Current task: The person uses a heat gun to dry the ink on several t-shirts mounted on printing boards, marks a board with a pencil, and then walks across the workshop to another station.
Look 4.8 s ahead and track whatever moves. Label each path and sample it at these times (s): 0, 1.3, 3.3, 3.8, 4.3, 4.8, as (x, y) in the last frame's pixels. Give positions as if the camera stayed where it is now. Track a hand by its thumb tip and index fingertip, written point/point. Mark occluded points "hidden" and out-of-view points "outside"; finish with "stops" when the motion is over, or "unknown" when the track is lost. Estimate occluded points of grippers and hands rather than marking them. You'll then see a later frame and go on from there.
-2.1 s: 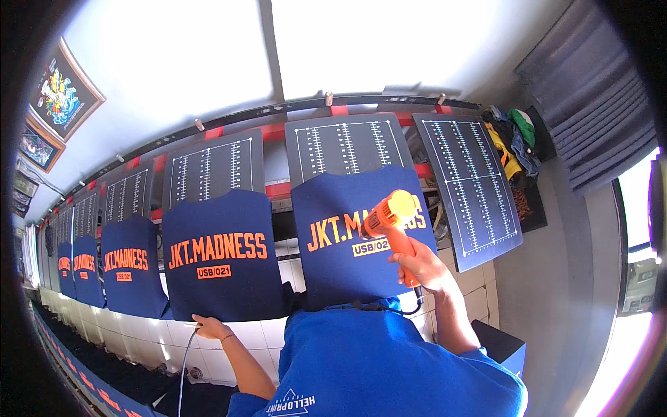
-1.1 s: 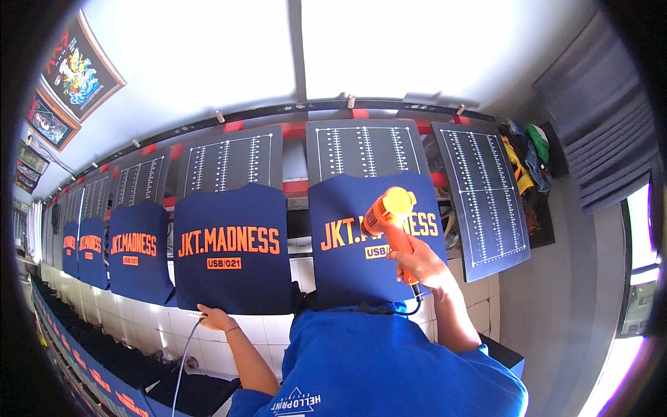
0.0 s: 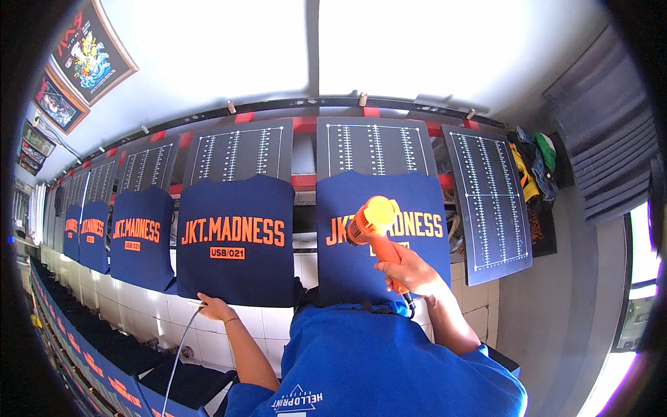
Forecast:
orange heat gun: (375, 227) (360, 222) (358, 229) (395, 237) (397, 239) (411, 238)
grey power cord: (178, 352) (177, 358) (181, 366) (180, 360) stops
right hand: (378, 266)/(379, 257) (366, 262)/(366, 251) (371, 270)/(369, 260) (406, 276)/(403, 263) (407, 277)/(405, 267) (420, 276)/(419, 267)

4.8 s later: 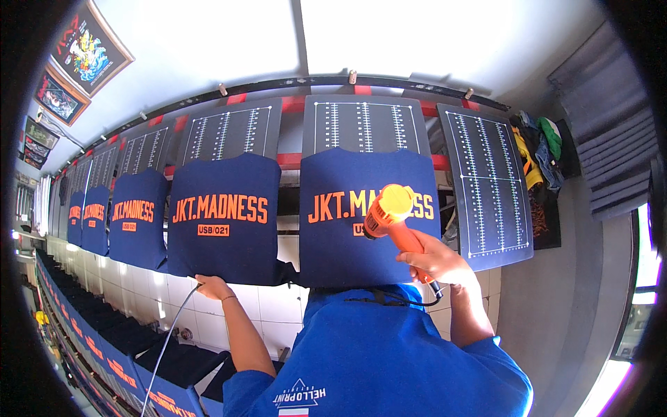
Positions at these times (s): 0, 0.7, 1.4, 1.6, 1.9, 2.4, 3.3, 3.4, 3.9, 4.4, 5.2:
orange heat gun: (392, 217) (412, 218) (417, 223) (347, 215) (262, 191) (247, 189) (249, 214) (249, 215) (239, 200) (230, 184) (221, 206)
grey power cord: (169, 337) (169, 337) (168, 334) (153, 327) (132, 313) (125, 300) (124, 298) (125, 299) stops
left hand: (195, 275)/(205, 283) (195, 273)/(205, 284) (190, 272)/(199, 280) (163, 277)/(175, 288) (138, 273)/(148, 283) (133, 260)/(144, 268) stops
right hand: (399, 258)/(400, 248) (416, 257)/(416, 243) (414, 263)/(416, 247) (343, 257)/(349, 240) (252, 225)/(264, 216) (235, 219)/(249, 216) (238, 248)/(251, 244) (238, 249)/(251, 244) (228, 234)/(242, 229) (221, 218)/(233, 212) (214, 241)/(227, 233)

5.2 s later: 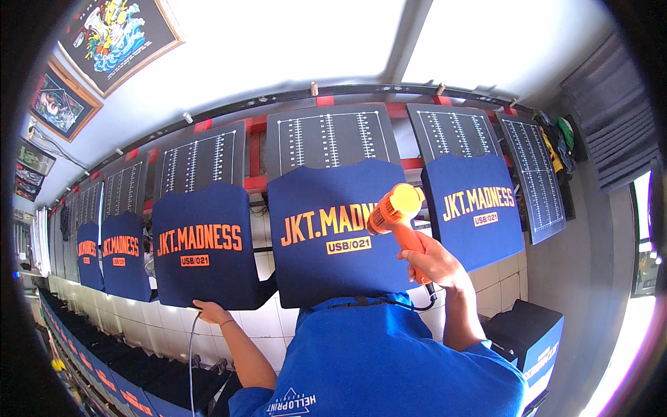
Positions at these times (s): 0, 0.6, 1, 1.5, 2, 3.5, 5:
orange heat gun: (397, 215) (387, 194) (388, 212) (376, 200) (356, 192) (347, 218) (330, 223)
grey power cord: (191, 357) (196, 358) (192, 358) (195, 357) (177, 357) (185, 351) (184, 354)
left hand: (193, 299)/(206, 308) (193, 299)/(206, 308) (193, 299)/(208, 307) (193, 300)/(206, 304) (179, 302)/(191, 306) (178, 297)/(187, 295) (177, 299)/(188, 295)
right hand: (403, 252)/(403, 242) (391, 230)/(390, 220) (395, 252)/(394, 241) (378, 238)/(380, 227) (359, 229)/(360, 224) (350, 260)/(354, 252) (335, 263)/(338, 257)

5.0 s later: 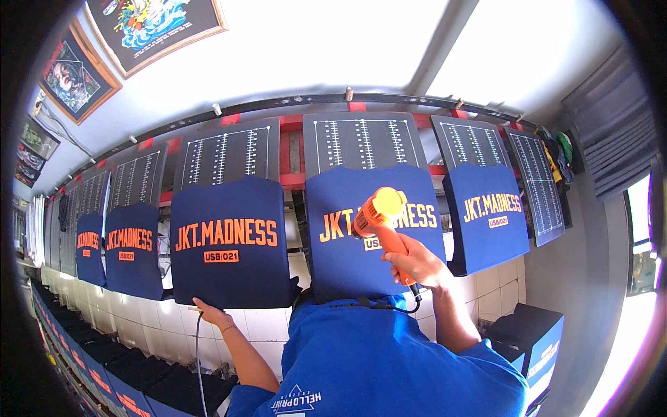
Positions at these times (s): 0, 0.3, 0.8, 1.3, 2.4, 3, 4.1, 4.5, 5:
orange heat gun: (380, 218) (368, 219) (364, 199) (348, 205) (334, 223) (338, 224) (392, 232) (401, 232) (412, 232)
grey power cord: (198, 357) (199, 359) (203, 363) (200, 364) (201, 366) (199, 362) (207, 366) stops
left hand: (193, 297)/(203, 294) (194, 297)/(203, 294) (195, 297)/(206, 295) (195, 297)/(206, 295) (195, 298)/(205, 295) (194, 297)/(205, 295) (205, 296)/(219, 302) stops
right hand: (386, 254)/(385, 250) (375, 257)/(375, 250) (370, 234)/(369, 228) (357, 241)/(355, 233) (345, 261)/(345, 252) (352, 263)/(348, 248) (399, 269)/(396, 256) (405, 269)/(404, 256) (418, 269)/(414, 259)

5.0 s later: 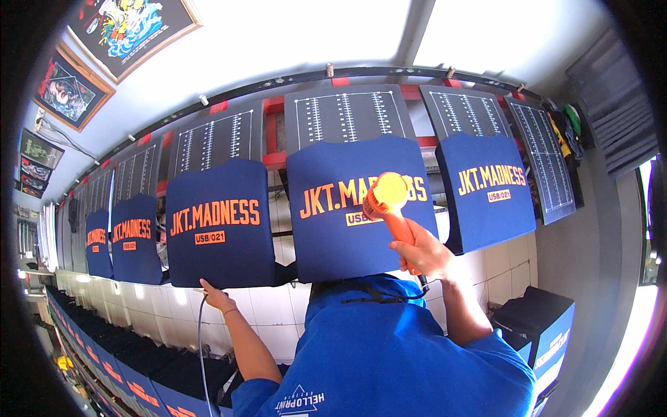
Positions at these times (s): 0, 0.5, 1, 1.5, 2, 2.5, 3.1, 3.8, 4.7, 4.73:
orange heat gun: (388, 204) (404, 203) (404, 209) (252, 204) (235, 195) (234, 193) (242, 215) (231, 205) (217, 198) (218, 200)
grey power cord: (201, 348) (203, 347) (203, 355) (158, 338) (144, 322) (146, 318) (146, 319) stops
left hand: (201, 278)/(214, 282) (199, 278)/(214, 283) (195, 292)/(208, 293) (152, 286)/(160, 285) (141, 279)/(154, 284) stops
right hand: (394, 244)/(394, 234) (408, 241)/(408, 232) (403, 246)/(403, 234) (254, 239)/(259, 231) (227, 226)/(240, 221) (228, 228)/(240, 222) (233, 250)/(245, 244) (224, 241)/(237, 233) (212, 231)/(224, 224) (213, 234)/(226, 227)

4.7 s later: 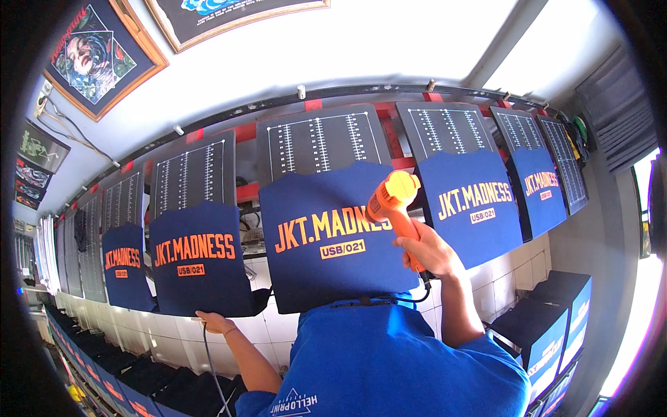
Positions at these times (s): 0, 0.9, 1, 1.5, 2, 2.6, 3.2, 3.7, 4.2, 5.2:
orange heat gun: (394, 203) (384, 191) (377, 194) (379, 220) (364, 205) (345, 205) (359, 226) (337, 203) (321, 203) (306, 214)
grey power cord: (211, 364) (212, 367) (206, 366) (193, 361) (193, 360) (196, 359) (197, 361) (197, 362) (199, 365) (200, 368)
left hand: (195, 311)/(208, 309) (198, 310)/(211, 311) (194, 311)/(206, 311) (179, 310)/(192, 313) stops
right hand: (399, 240)/(398, 232) (385, 226)/(385, 222) (380, 229)/(381, 224) (378, 260)/(380, 251) (361, 241)/(365, 237) (347, 241)/(352, 237) (357, 263)/(362, 255) (339, 239)/(344, 235) (325, 241)/(329, 238) (312, 252)/(316, 242)

